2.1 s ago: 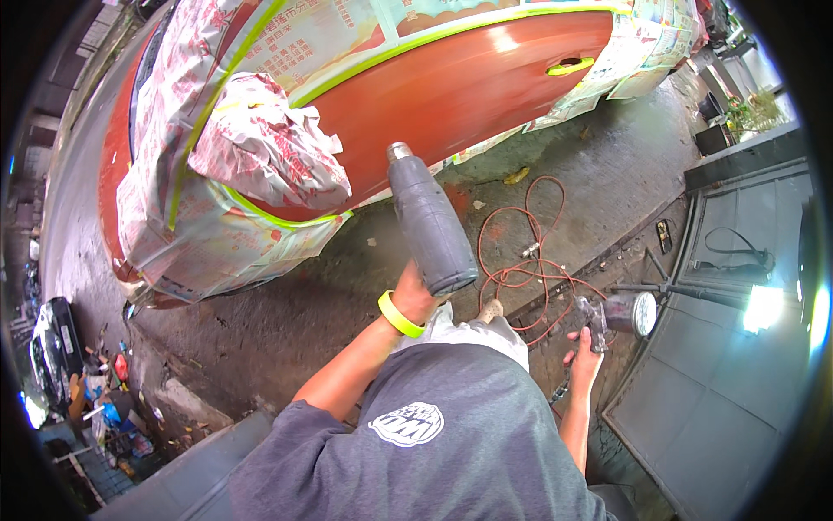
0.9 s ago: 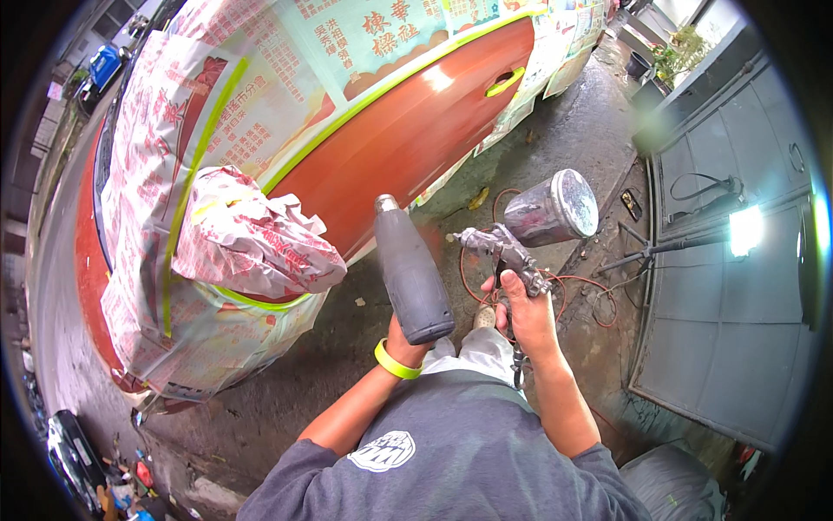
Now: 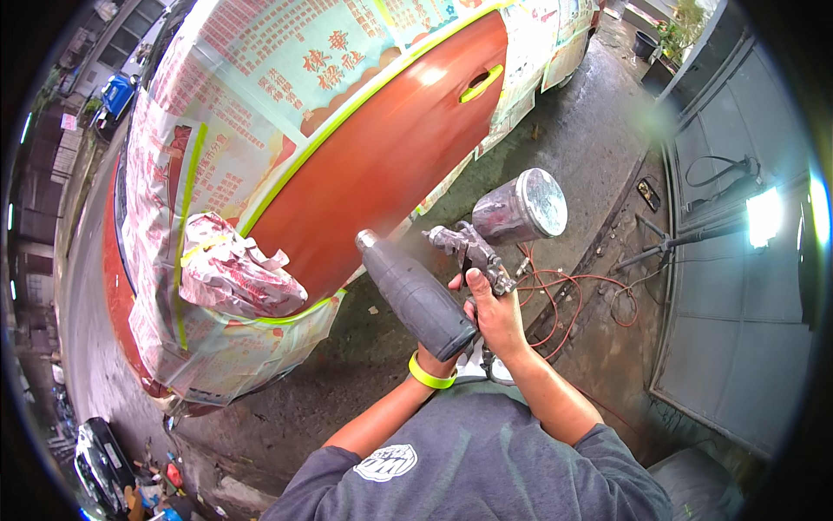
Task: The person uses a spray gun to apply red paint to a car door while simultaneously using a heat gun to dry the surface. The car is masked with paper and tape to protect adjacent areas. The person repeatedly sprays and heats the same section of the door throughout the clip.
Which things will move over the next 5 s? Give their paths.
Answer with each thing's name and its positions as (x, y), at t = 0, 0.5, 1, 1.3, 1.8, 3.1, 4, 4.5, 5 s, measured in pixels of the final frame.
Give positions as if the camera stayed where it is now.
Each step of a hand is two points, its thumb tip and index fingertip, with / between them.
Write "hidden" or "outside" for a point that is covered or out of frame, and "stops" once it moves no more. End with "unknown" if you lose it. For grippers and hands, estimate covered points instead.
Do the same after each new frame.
gray heat gun: (415, 296) (426, 291) (432, 288) (427, 294) (376, 322) (356, 334) (376, 275) (357, 296) (358, 294)
metal spray gun with paint cup: (487, 237) (482, 220) (474, 223) (470, 229) (474, 217) (399, 216) (487, 152) (429, 187) (407, 165)
left hand: (467, 326)/(468, 320) (480, 315)/(479, 302) (487, 313)/(479, 296) (481, 314)/(474, 298) (414, 359)/(399, 346) (387, 371)/(377, 350) (408, 323)/(399, 303) (404, 340)/(387, 325) (404, 336)/(391, 323)
right hand: (472, 270)/(464, 271) (471, 253)/(462, 256) (467, 256)/(456, 254) (465, 258)/(456, 268) (452, 243)/(453, 248) (382, 252)/(389, 252) (467, 175)/(464, 182) (413, 224)/(416, 218) (394, 197)/(396, 201)

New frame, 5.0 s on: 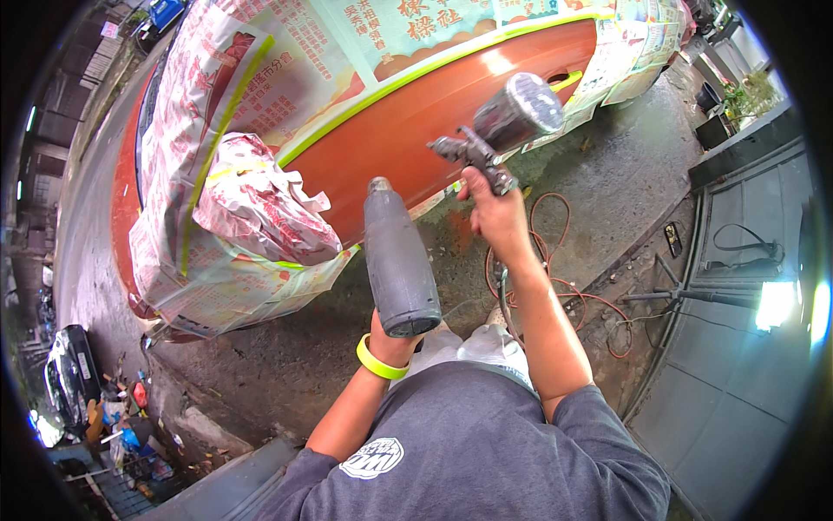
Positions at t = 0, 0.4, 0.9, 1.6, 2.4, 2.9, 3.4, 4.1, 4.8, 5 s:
gray heat gun: (398, 260) (408, 256) (392, 285) (439, 244) (458, 265) (444, 284) (472, 263) (457, 287) (479, 305) (475, 296)
metal spray gun with paint cup: (489, 141) (571, 137) (436, 155) (596, 157) (612, 167) (533, 194) (589, 181) (527, 211) (549, 248) (529, 263)
left hand: (437, 317)/(425, 300) (446, 315)/(438, 295) (434, 335)/(419, 318) (470, 305)/(461, 279) (493, 311)/(488, 304) (482, 324)/(473, 305) (497, 312)/(487, 292) (490, 324)/(481, 301) (508, 329)/(504, 316) (501, 320)/(499, 308)
right hand: (469, 170)/(465, 174) (539, 153)/(538, 155) (434, 184)/(428, 189) (557, 180)/(554, 178) (574, 191)/(569, 193) (501, 238)/(504, 226) (561, 208)/(560, 208) (497, 256)/(500, 244) (548, 287)/(549, 268) (542, 296)/(539, 278)

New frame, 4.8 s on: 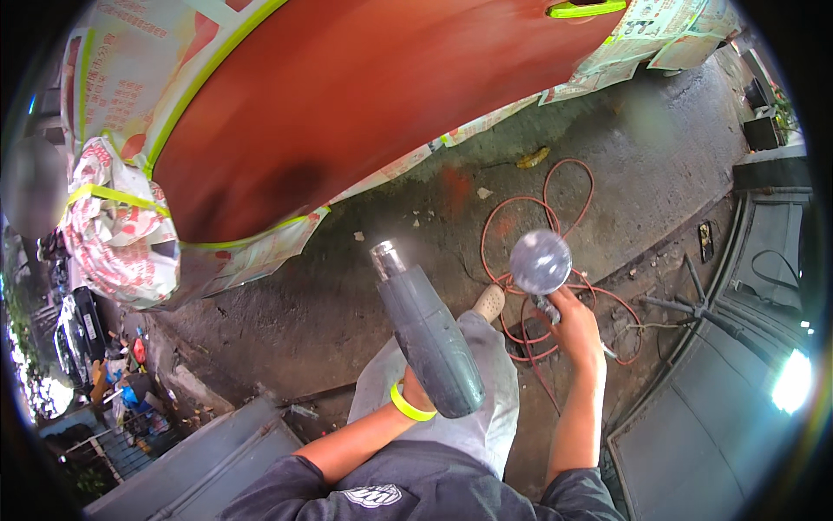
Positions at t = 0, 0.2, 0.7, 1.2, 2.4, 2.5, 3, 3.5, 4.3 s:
gray heat gun: (427, 331) (436, 304) (417, 270) (386, 265) (375, 244) (379, 245) (365, 245) (364, 263) (364, 265)
metal spray gun with paint cup: (541, 277) (515, 276) (475, 235) (444, 225) (446, 237) stops
left hand: (461, 373)/(462, 350) (466, 343)/(467, 324) (433, 286)/(443, 274) (412, 280)/(416, 271) (369, 259)/(377, 252) (370, 259)/(380, 251) (355, 260)/(367, 256) (360, 282)/(374, 276) (363, 287)/(373, 277)
right hand: (537, 316)/(545, 287) (532, 312)/(533, 287) (496, 259)/(498, 246) (446, 233)/(449, 234) (472, 277)/(487, 261) (483, 302)/(497, 292) (473, 304)/(486, 296) (371, 156)/(388, 147) (370, 139)/(387, 137)

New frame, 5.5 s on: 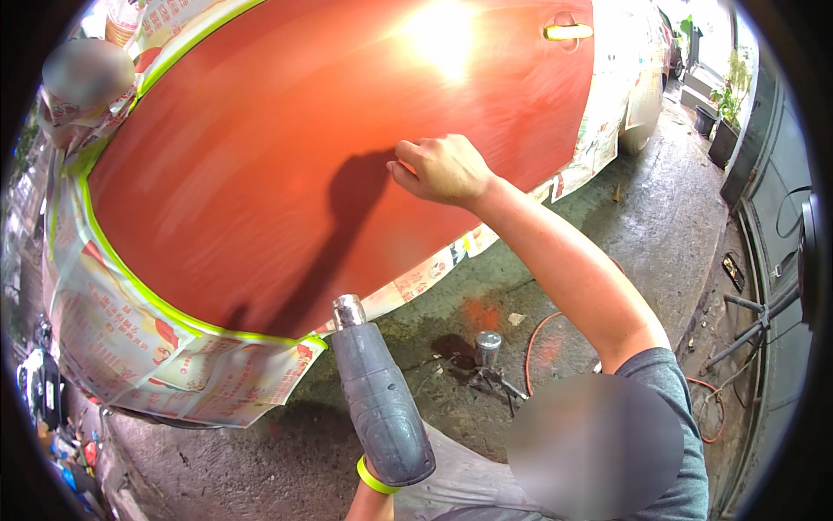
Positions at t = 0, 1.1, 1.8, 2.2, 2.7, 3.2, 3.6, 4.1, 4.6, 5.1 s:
gray heat gun: (380, 393) (425, 380) (466, 368) (457, 363) (456, 371) (463, 367) (446, 380) (459, 367) (436, 373) (448, 354)
metal spray gun with paint cup: (487, 365) (485, 366) (534, 302) (511, 314) (504, 308) (563, 298) (526, 310) (585, 295) (555, 302) (613, 271)
left hand: (377, 428)/(395, 415) (414, 417)/(428, 414) (503, 406)/(500, 397) (496, 394)/(490, 384) (493, 403)/(479, 389) (497, 404)/(483, 388) (486, 416)/(472, 406) (487, 417)/(480, 395) (471, 422)/(461, 405) (484, 407)/(474, 383)
right hand: (402, 167)/(421, 166) (493, 393)/(498, 388) (518, 327)/(516, 326) (501, 332)/(493, 336) (488, 325)/(479, 328) (534, 312)/(529, 317) (505, 332)/(495, 329) (555, 308)/(546, 310) (525, 331)/(522, 318) (580, 280)/(568, 278)

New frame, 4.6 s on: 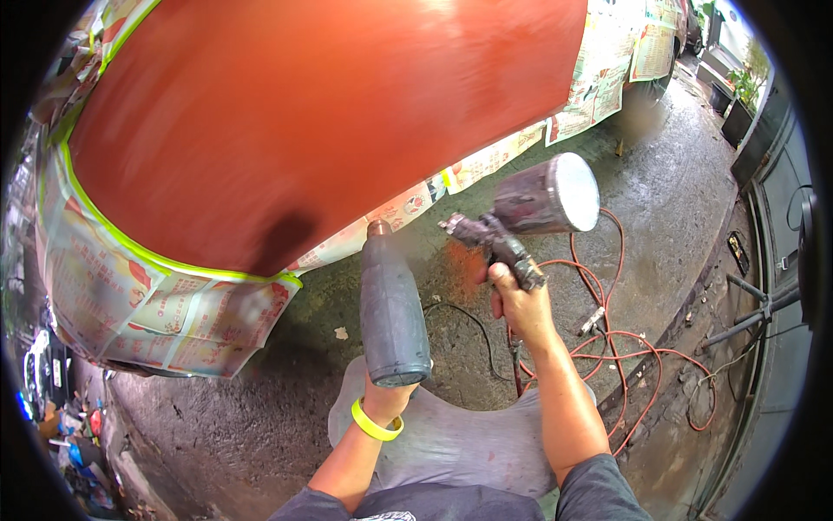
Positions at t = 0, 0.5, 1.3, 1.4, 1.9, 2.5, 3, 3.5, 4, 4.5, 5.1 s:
gray heat gun: (392, 307) (395, 283) (470, 256) (480, 255) (452, 260) (427, 276) (386, 292) (330, 294) (333, 293) (336, 286) (383, 291)
metal spray gun with paint cup: (513, 225) (579, 180) (617, 194) (613, 195) (577, 192) (551, 187) (592, 174) (484, 132) (659, 99) (660, 84) (542, 206)
left hand: (427, 366)/(417, 346) (433, 348)/(423, 319) (521, 309)/(518, 285) (528, 306)/(525, 284) (511, 305)/(499, 283) (486, 325)/(474, 304) (443, 357)/(428, 338) (395, 380)/(374, 348) (398, 382)/(379, 344) (396, 376)/(375, 343) (433, 364)/(414, 315)
right hand: (487, 265)/(488, 252) (550, 205)/(540, 206) (584, 219)/(565, 226) (585, 220)/(563, 229) (550, 220)/(516, 240) (517, 225)/(501, 230) (549, 201)/(544, 195) (464, 196)/(443, 178) (610, 125)/(594, 117) (619, 106)/(596, 107) (526, 253)/(533, 214)

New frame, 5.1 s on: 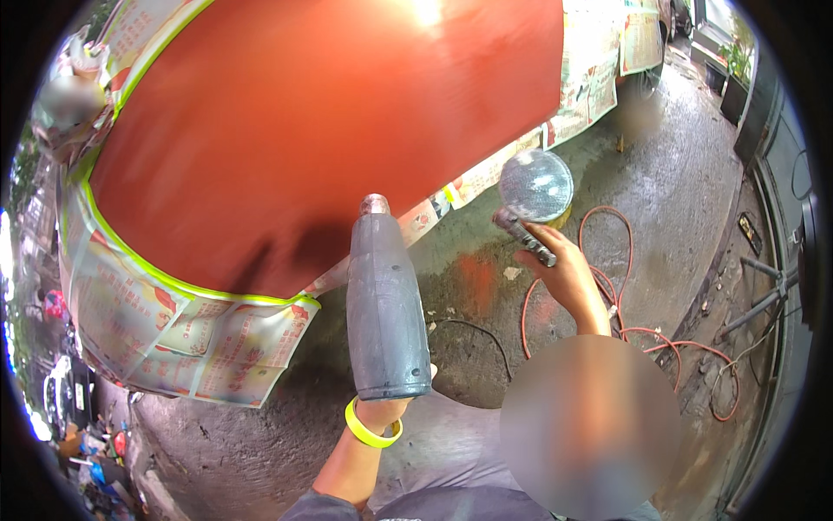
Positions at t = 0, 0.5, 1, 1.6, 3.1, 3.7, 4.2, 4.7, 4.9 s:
gray heat gun: (385, 302) (396, 258) (389, 267) (368, 291) (379, 260) (354, 288) stops
metal spray gun with paint cup: (530, 211) (514, 244) (499, 243) (501, 279) (477, 266) hidden hidden hidden hidden
left hand: (435, 367)/(414, 322) (431, 327)/(422, 301) (421, 329)/(415, 298) (409, 340)/(396, 311) (377, 294)/(405, 279) (420, 333)/(391, 307) (416, 333)/(387, 309) (421, 327)/(397, 303) (420, 331)/(395, 308)
right hand: (521, 258)/(524, 220) (500, 269)/(504, 272) (484, 260)/(492, 263) (491, 301)/(496, 304) (451, 221)/(460, 223) (341, 170)/(360, 173) (341, 167)/(360, 168) (342, 161)/(365, 164) (338, 159)/(358, 162)

